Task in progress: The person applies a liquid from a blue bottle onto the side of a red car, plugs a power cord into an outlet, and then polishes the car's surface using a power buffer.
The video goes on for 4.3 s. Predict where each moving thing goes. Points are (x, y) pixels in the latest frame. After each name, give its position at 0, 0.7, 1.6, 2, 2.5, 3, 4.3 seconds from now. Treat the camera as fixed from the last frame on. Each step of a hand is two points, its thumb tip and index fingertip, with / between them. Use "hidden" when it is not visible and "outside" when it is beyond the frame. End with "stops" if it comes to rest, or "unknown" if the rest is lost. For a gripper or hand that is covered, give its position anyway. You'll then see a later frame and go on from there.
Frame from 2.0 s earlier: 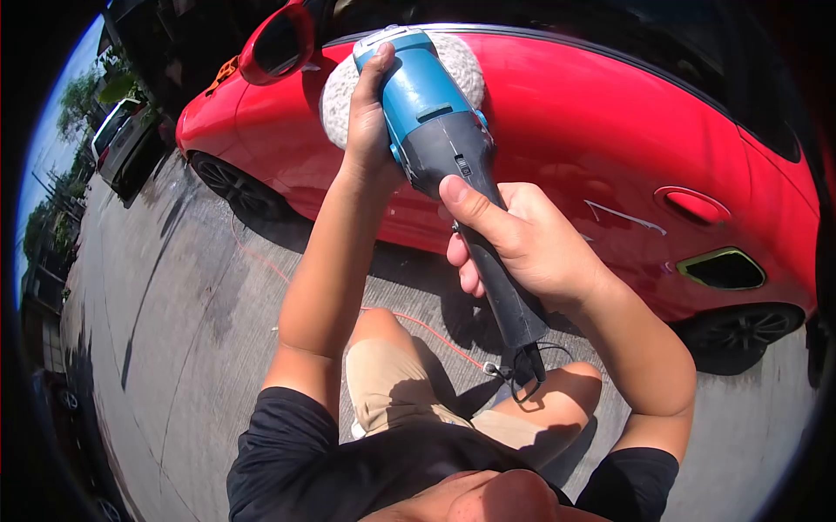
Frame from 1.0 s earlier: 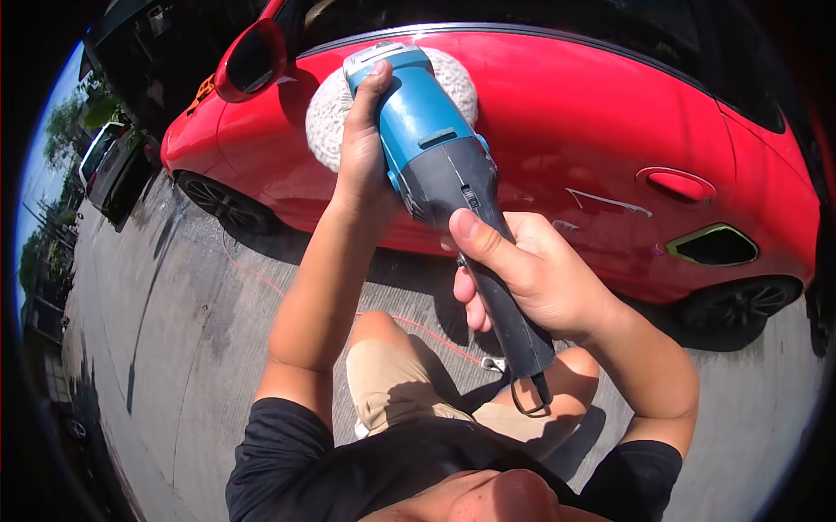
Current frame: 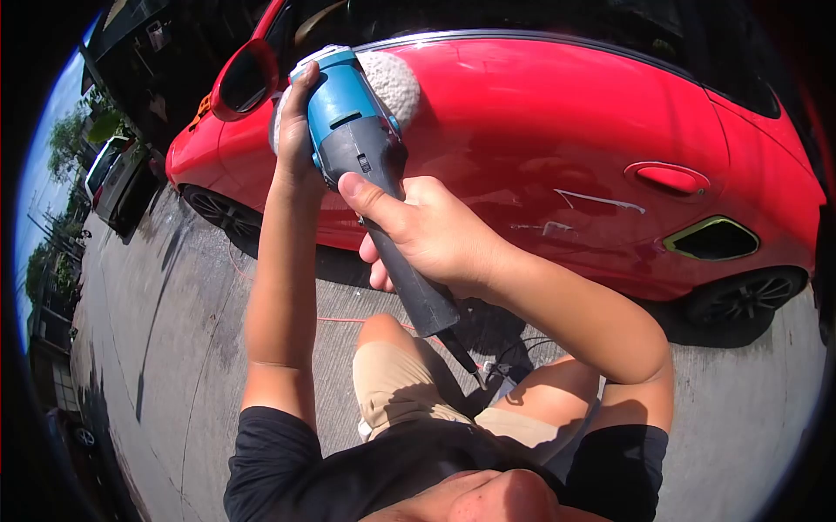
teal power buffer with white wool pad: (350, 125) (349, 116) (347, 100) (357, 132) (394, 166) (345, 209) (502, 255)
left hand: (311, 65)/(350, 67) (308, 42)/(358, 50) (318, 24)/(368, 43) (315, 55)/(375, 62) (377, 121)/(416, 137) (315, 202)/(366, 195) (507, 302)/(520, 265)
right hand: (341, 174)/(366, 228) (332, 151)/(343, 212) (307, 155)/(323, 207) (332, 221)/(351, 261) (389, 310)/(386, 284) (374, 334)/(382, 313) (516, 327)/(527, 318)

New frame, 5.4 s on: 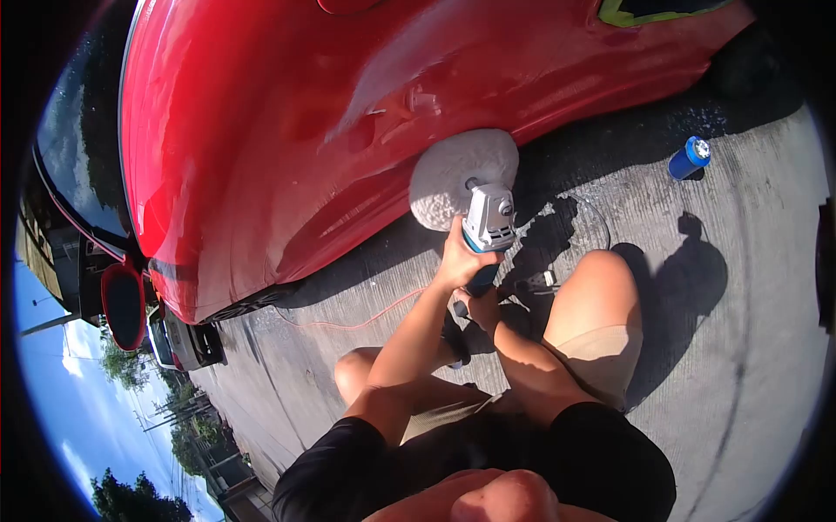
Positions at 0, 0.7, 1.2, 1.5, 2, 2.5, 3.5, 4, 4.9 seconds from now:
teal power buffer with white wool pad: (481, 215) (417, 262) (512, 200) (559, 152) (556, 140) (383, 238) (374, 204) (378, 222) (504, 171)
left hand: (500, 257)/(474, 224) (417, 276)/(427, 260) (539, 253)/(515, 202) (609, 240)/(560, 164) (609, 240)/(561, 161) (442, 295)/(424, 251) (450, 296)/(387, 220) (455, 305)/(412, 232) (570, 252)/(498, 200)
right hand: (453, 289)/(462, 278) (473, 315)/(489, 299) (513, 279)/(522, 269) (528, 267)/(544, 252) (529, 275)/(544, 261) (461, 303)/(471, 275) (443, 319)/(457, 289) (453, 332)/(466, 303) (482, 306)/(495, 289)

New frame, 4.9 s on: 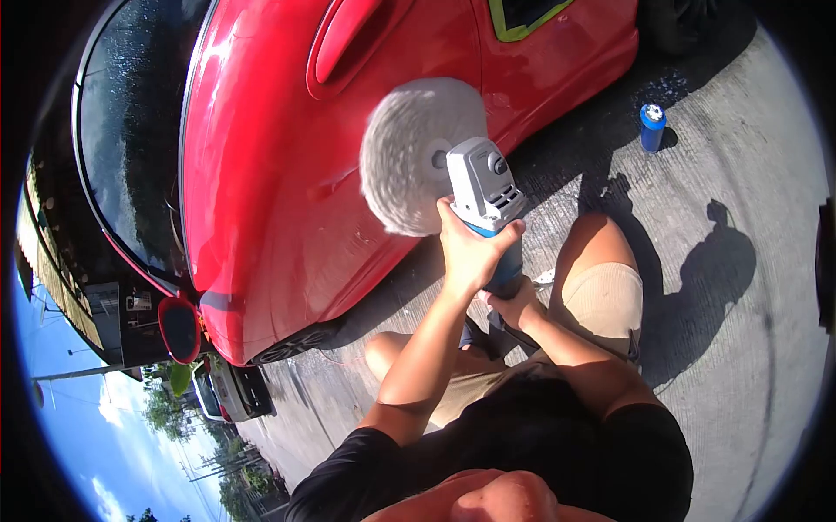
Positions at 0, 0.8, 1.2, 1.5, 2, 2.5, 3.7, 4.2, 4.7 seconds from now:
teal power buffer with white wool pad: (470, 180) (397, 240) (494, 138) (431, 205) (344, 279) (415, 194) (331, 245) (358, 203) (328, 209)
left hand: (520, 223)/(462, 200) (442, 273)/(424, 242) (531, 204)/(477, 157) (464, 251)/(421, 216) (371, 311)/(357, 271) (437, 257)/(405, 203) (370, 278)/(344, 243) (413, 247)/(362, 214) (367, 255)/(347, 206)
right hand: (482, 296)/(495, 283) (469, 297)/(473, 277) (496, 257)/(505, 244) (463, 299)/(470, 278) (422, 327)/(428, 288) (463, 292)/(467, 270) (437, 304)/(435, 249) (447, 300)/(450, 241) (433, 315)/(453, 232)

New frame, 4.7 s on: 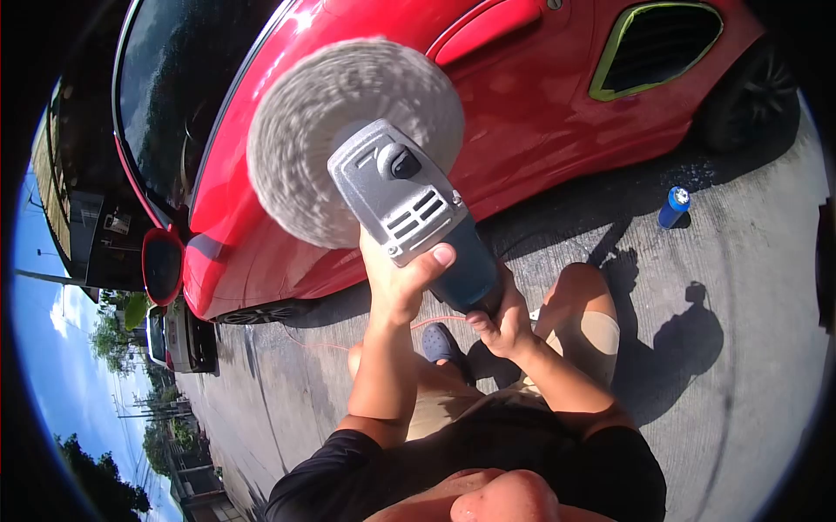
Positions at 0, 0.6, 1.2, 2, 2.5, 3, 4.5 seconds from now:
teal power buffer with white wool pad: (397, 192) (550, 153) (630, 148) (414, 299) (483, 216) (578, 194) (627, 123)
left hand: (448, 253)/(424, 196) (580, 199)/(580, 159) (675, 160)/(663, 157) (412, 332)/(439, 282) (452, 237)/(514, 205) (551, 178)/(604, 169) (669, 128)/(667, 137)
right hand: (467, 326)/(496, 252) (553, 357)/(617, 286) (627, 368)/(675, 301) (517, 404)/(531, 330) (542, 424)/(605, 314) (588, 428)/(672, 313) (684, 349)/(692, 278)

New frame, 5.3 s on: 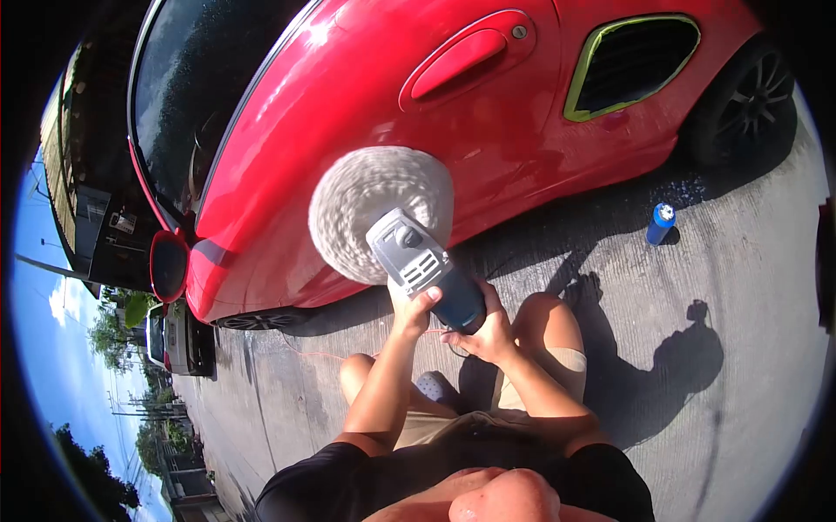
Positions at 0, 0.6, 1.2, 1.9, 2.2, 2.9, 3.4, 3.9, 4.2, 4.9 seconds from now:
teal power buffer with white wool pad: (408, 251) (541, 201) (447, 253) (434, 251) (493, 234) (502, 217) (471, 232) (508, 212) (491, 216) (472, 239)
left hand: (433, 291)/(428, 258) (476, 369)/(481, 286) (282, 374)/(295, 349) (448, 304)/(427, 265) (498, 283)/(475, 247) (510, 282)/(502, 248) (497, 292)/(491, 261) (531, 273)/(504, 232) (520, 273)/(490, 230) (500, 291)/(482, 265)
right hand: (441, 341)/(475, 278) (513, 271)/(540, 245) (420, 300)/(443, 283) (413, 305)/(437, 276) (462, 277)/(477, 256) (472, 280)/(486, 250) (465, 299)/(479, 260) (492, 285)/(508, 248) (484, 289)/(501, 248) (456, 291)/(468, 261)

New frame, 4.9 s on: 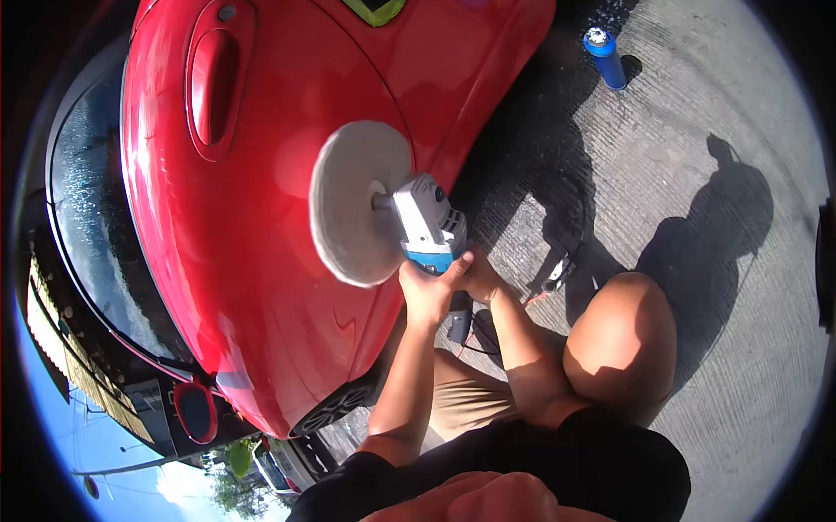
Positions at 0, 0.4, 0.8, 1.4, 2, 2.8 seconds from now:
teal power buffer with white wool pad: (410, 219) (434, 219) (414, 262) (395, 311) (416, 233) (383, 313)
left hand: (471, 253)/(437, 239) (468, 266)/(445, 248) (437, 304)/(416, 293) (417, 342)/(396, 325) (441, 284)/(416, 253) (416, 342)/(375, 325)
right hand: (436, 284)/(435, 244) (436, 274)/(434, 258) (411, 312)/(410, 295) (399, 354)/(395, 340) (410, 292)/(419, 265) (393, 356)/(401, 327)

